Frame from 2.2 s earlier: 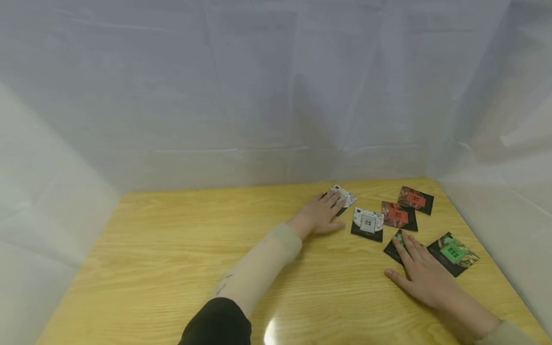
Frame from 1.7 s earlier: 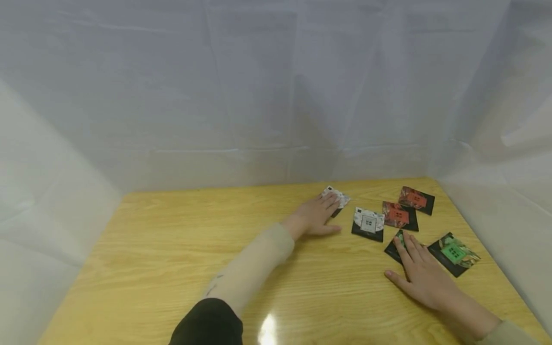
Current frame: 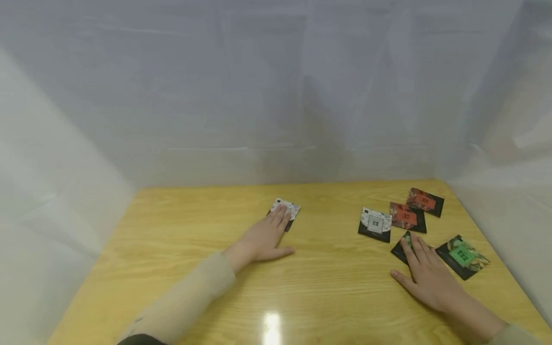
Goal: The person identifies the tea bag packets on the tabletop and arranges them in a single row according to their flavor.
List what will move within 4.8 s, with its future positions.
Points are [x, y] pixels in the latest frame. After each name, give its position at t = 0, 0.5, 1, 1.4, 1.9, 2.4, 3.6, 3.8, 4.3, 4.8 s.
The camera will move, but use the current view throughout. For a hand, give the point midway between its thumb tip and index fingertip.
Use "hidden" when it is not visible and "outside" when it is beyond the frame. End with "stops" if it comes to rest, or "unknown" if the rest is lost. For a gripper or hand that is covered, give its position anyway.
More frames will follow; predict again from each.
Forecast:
white and black tea packet: [283, 214] [265, 217] [240, 218] [214, 219] [200, 222] [193, 223] stops
left hand: [286, 228] [271, 231] [248, 228] [222, 228] [207, 228] [199, 228] [233, 218] [243, 217] [270, 219] [291, 222]

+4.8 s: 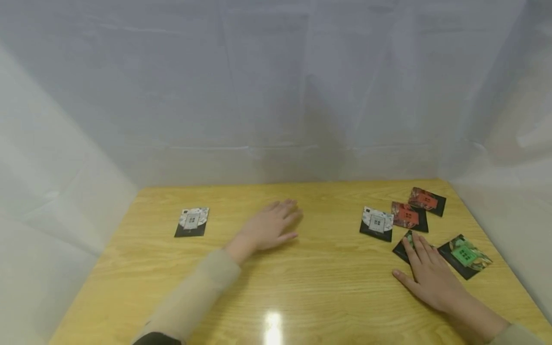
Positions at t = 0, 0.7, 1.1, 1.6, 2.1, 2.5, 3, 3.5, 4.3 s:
white and black tea packet: [377, 223] [377, 223] [377, 223] [377, 223] [377, 223] [377, 224] [373, 224] [365, 223] [338, 219]
left hand: [292, 221] [324, 227] [342, 228] [361, 233] [373, 233] [373, 237] [370, 237] [361, 235] [334, 232]

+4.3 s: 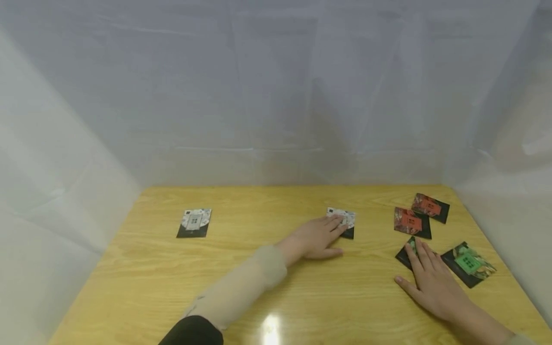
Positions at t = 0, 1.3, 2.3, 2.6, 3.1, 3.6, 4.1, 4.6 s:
white and black tea packet: [341, 223] [286, 224] [249, 222] [240, 222] [234, 222] stops
green and black tea packet: [417, 255] [417, 255] [417, 255] [417, 255] [417, 255] [413, 254] [410, 254] [394, 249]
left hand: [337, 236] [284, 234] [249, 234] [241, 234] [234, 233] stops

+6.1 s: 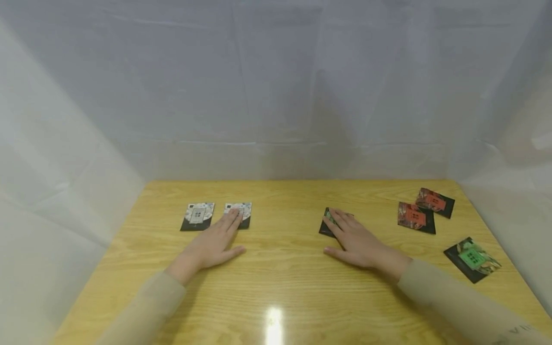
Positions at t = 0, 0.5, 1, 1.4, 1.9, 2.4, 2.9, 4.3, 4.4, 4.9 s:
green and black tea packet: [336, 223] [316, 220] [299, 218] [287, 218] [277, 217] [275, 216] stops
right hand: [315, 230] [296, 228] [280, 226] [269, 225] [259, 224] unknown

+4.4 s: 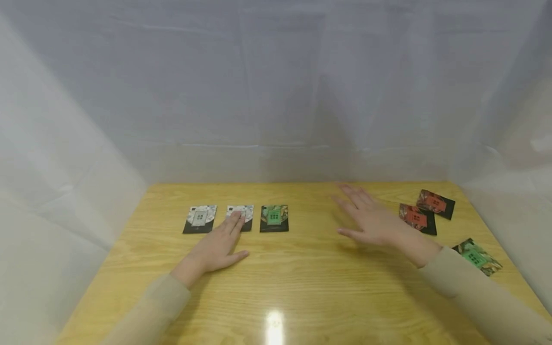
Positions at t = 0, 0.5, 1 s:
right hand: [325, 210] [364, 220] [401, 231]

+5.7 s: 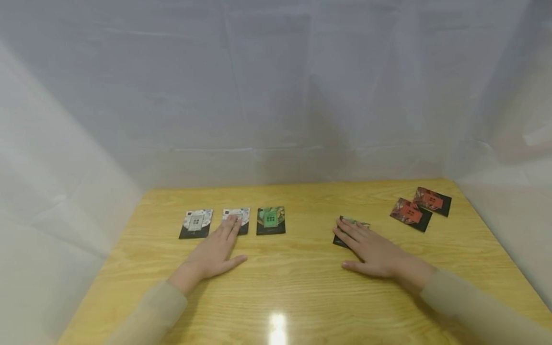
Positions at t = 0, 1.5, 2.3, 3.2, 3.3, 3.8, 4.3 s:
green and black tea packet: [352, 234] [319, 222] hidden [308, 220] stops
right hand: [329, 242] [299, 233] unknown

